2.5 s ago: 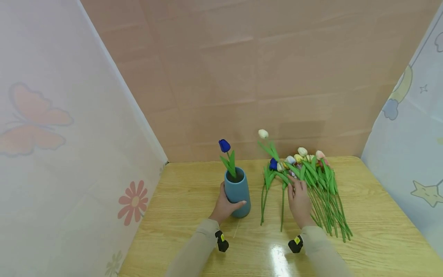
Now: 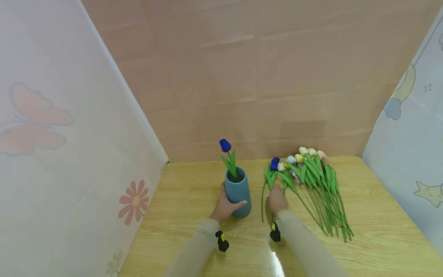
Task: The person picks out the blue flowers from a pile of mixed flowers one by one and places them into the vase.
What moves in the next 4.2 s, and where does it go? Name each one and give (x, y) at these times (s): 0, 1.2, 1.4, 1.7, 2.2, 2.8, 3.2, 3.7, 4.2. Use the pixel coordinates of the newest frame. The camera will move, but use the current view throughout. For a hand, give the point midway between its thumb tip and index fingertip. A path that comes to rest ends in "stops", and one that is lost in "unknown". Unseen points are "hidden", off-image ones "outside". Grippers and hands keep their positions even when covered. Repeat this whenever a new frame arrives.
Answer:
blue tulip: (271, 190) (280, 166) (276, 154) (279, 143) (254, 157) (244, 167) (239, 175) stops
right hand: (278, 194) (282, 164) (281, 152) (284, 141) (260, 152) (250, 162) (247, 167) (264, 173) (266, 200)

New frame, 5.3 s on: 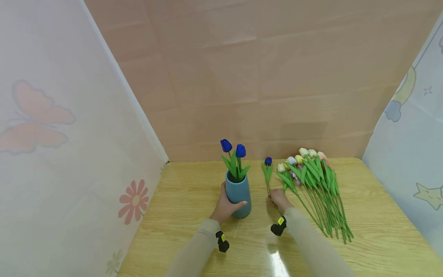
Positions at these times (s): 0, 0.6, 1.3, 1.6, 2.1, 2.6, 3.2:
blue tulip: (269, 189) (268, 175) (270, 173) (269, 175) (275, 172) (273, 159) hidden
right hand: (273, 194) (271, 178) (273, 172) (272, 174) (275, 169) (271, 155) unknown

